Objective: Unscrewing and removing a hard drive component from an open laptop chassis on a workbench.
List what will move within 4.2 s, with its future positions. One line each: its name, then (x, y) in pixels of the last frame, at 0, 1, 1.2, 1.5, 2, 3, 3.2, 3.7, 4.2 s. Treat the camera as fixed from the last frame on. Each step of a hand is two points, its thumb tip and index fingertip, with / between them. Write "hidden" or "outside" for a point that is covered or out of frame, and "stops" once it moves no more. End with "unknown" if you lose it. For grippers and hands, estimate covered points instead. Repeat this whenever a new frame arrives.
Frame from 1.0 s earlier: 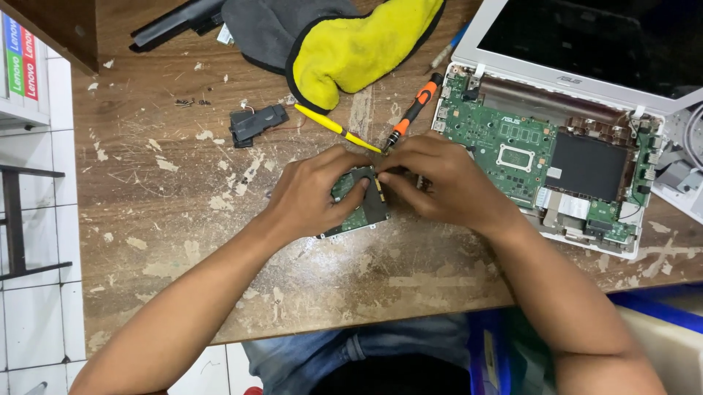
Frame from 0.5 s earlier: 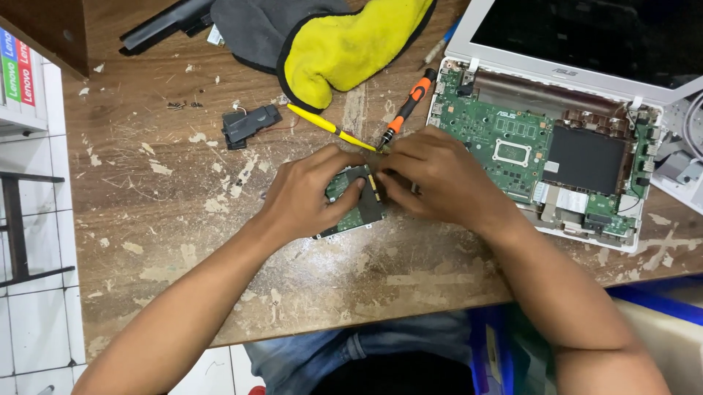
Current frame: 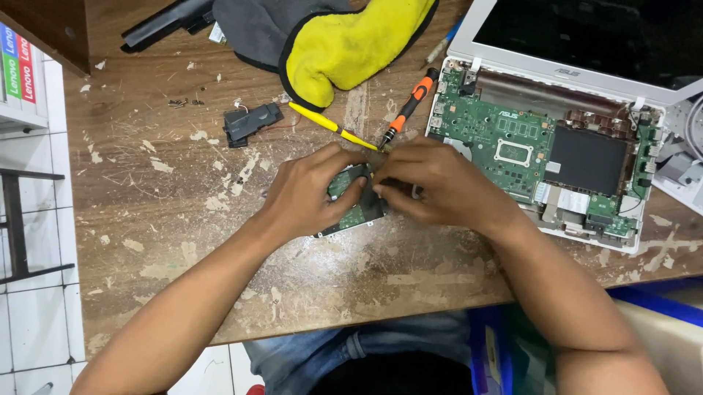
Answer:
right hand: (376, 188)/(372, 184) (377, 172)/(373, 165) (374, 176)/(366, 172) (374, 178)/(366, 175) (375, 181)/(369, 176) (380, 168)/(378, 164) (378, 172)/(376, 168) (379, 180)/(378, 173) (375, 183)/(377, 179)

